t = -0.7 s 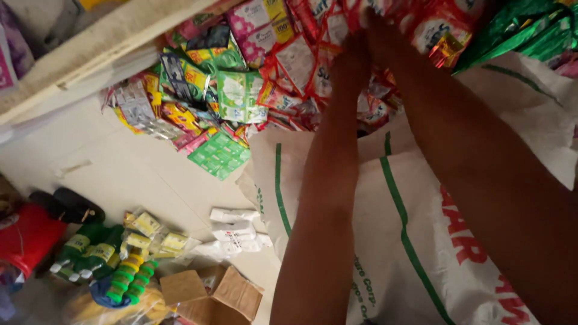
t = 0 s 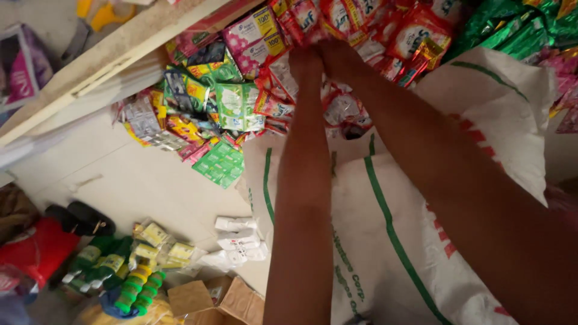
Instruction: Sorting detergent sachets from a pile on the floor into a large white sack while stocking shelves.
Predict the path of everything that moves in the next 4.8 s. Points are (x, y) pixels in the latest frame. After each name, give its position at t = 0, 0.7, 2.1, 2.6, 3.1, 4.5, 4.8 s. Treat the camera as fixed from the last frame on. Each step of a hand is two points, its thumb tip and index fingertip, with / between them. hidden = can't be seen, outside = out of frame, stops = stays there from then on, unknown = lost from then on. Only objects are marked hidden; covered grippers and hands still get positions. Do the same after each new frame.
red-pink Surf detergent sachets: (314, 36) (347, 76) (347, 176) (315, 149) (295, 134) (283, 138) (286, 143)
left hand: (310, 47)/(307, 53) (308, 130)/(314, 108) (308, 165)/(325, 173) (275, 138)/(293, 126) (247, 134)/(267, 109) (228, 137)/(251, 112) (240, 135)/(264, 111)
right hand: (318, 64)/(309, 55) (432, 47)/(396, 50) (351, 151)/(351, 152) (332, 177)/(342, 150) (328, 145)/(330, 129) (305, 188)/(306, 180) (315, 157)/(320, 156)

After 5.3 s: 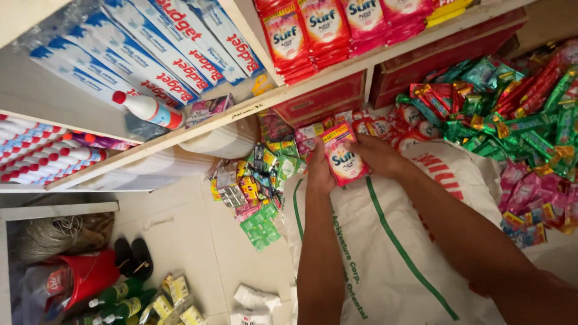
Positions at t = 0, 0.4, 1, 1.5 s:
left hand: (316, 138)/(335, 138) (316, 141)/(338, 135) (323, 145)/(343, 136) (325, 147)/(350, 139)
right hand: (346, 144)/(345, 149) (347, 137)/(348, 144) (336, 159)/(339, 131) (333, 159)/(333, 138)

